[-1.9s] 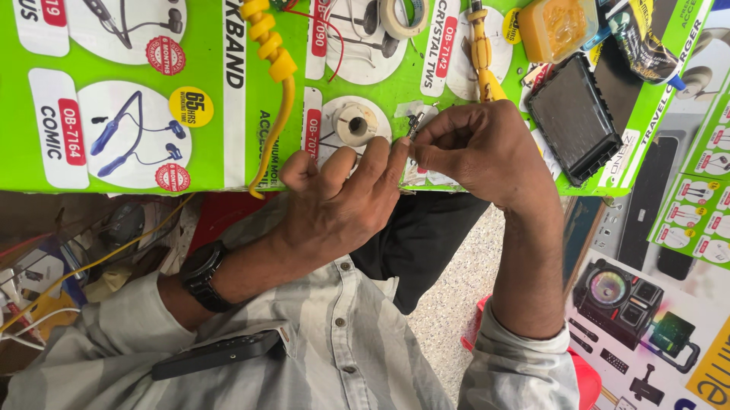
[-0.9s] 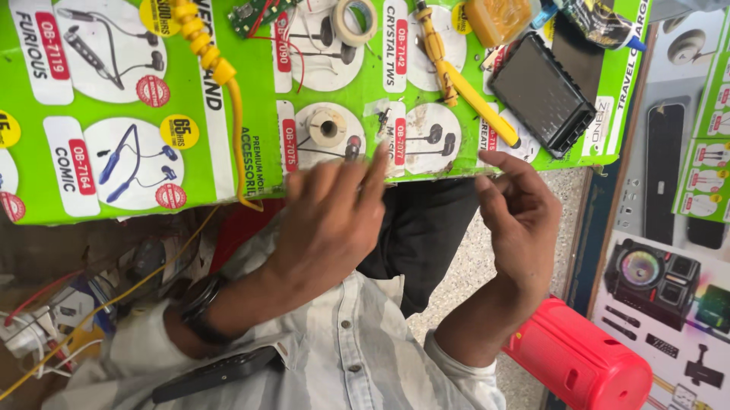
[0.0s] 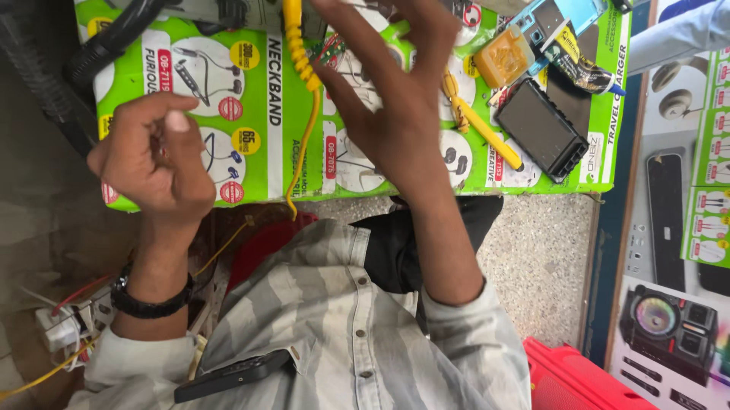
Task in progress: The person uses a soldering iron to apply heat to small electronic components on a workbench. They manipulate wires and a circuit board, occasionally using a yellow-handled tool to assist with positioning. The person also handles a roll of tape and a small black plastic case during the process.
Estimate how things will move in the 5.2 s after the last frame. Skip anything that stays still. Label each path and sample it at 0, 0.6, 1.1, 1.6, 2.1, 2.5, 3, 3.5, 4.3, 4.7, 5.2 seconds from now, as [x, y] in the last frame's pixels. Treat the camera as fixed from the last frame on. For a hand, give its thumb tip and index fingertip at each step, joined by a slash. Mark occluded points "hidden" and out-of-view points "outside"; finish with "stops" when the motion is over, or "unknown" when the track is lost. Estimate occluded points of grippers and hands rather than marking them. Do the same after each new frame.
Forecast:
yellow corded soldering iron: [293, 17] [687, 190] [609, 178] [616, 173] [611, 166] [610, 129] [612, 88] [531, 100] [520, 110] [524, 130] [544, 149]
small white solder wire spool: [367, 145] [367, 145] [367, 145] hidden hidden hidden [414, 81] [426, 98] hidden hidden hidden
left hand: [172, 110]/[182, 107] [267, 123]/[267, 115] [404, 149]/[366, 108] [389, 138]/[386, 133] [423, 102]/[413, 109] [448, 90]/[438, 103] [447, 3]/[462, 17] [449, 24]/[455, 26] [453, 123]/[433, 118] [413, 145]/[405, 139] [428, 148]/[440, 99]
right hand: [328, 69]/[337, 22] [667, 251]/[694, 209] [603, 211]/[611, 181] [608, 210]/[618, 181] [616, 212]/[610, 190] [548, 196]/[543, 169] [519, 158]/[539, 151] [427, 139]/[482, 151] [451, 127]/[479, 154] [462, 140]/[488, 169] [466, 158]/[492, 184]

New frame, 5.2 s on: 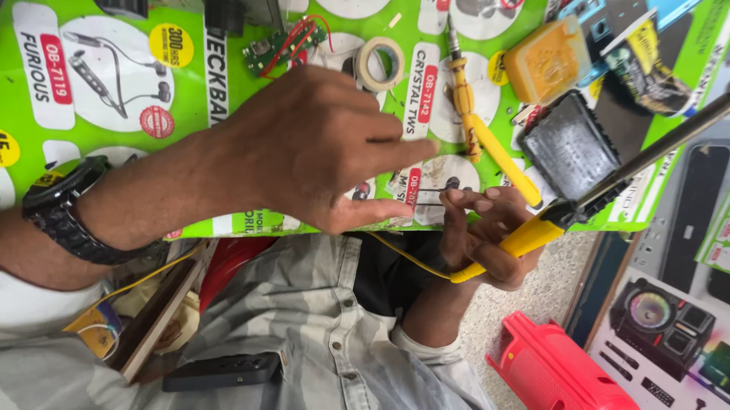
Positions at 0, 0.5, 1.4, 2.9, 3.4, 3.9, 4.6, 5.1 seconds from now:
yellow corded soldering iron: [538, 231] [519, 226] [505, 217] [508, 213] [610, 232] [610, 240] [554, 243] [542, 235]
left hand: [392, 217]/[412, 158] [400, 205]/[420, 189] [408, 210]/[431, 191] [398, 199]/[418, 196] [371, 177]/[378, 167] [375, 166]/[365, 168] [371, 164]/[354, 165] [369, 170]/[351, 168]
right hand: [450, 200]/[475, 240] [435, 201]/[476, 235] [427, 202]/[464, 238] [431, 205]/[469, 236] [588, 289]/[649, 250] [633, 277]/[622, 232] [584, 247]/[583, 225] [573, 241]/[558, 223]

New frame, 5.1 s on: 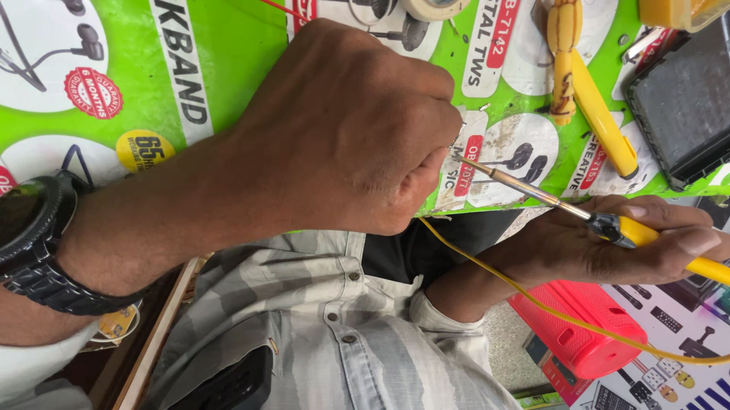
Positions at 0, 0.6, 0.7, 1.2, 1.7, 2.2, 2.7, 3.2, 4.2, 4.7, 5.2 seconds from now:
yellow corded soldering iron: [633, 232] [631, 223] [628, 222] [623, 227] [642, 217] [655, 219] [648, 211] [645, 209] [649, 243] [669, 224] [644, 219]
right hand: [690, 252]/[658, 215] [698, 244]/[636, 216] [688, 246]/[643, 211] [676, 243]/[642, 215] [706, 234]/[669, 203] [704, 247]/[672, 208] [693, 179]/[714, 194] [687, 197]/[706, 182] outside/[671, 241] [728, 238]/[692, 217] [696, 196]/[694, 213]

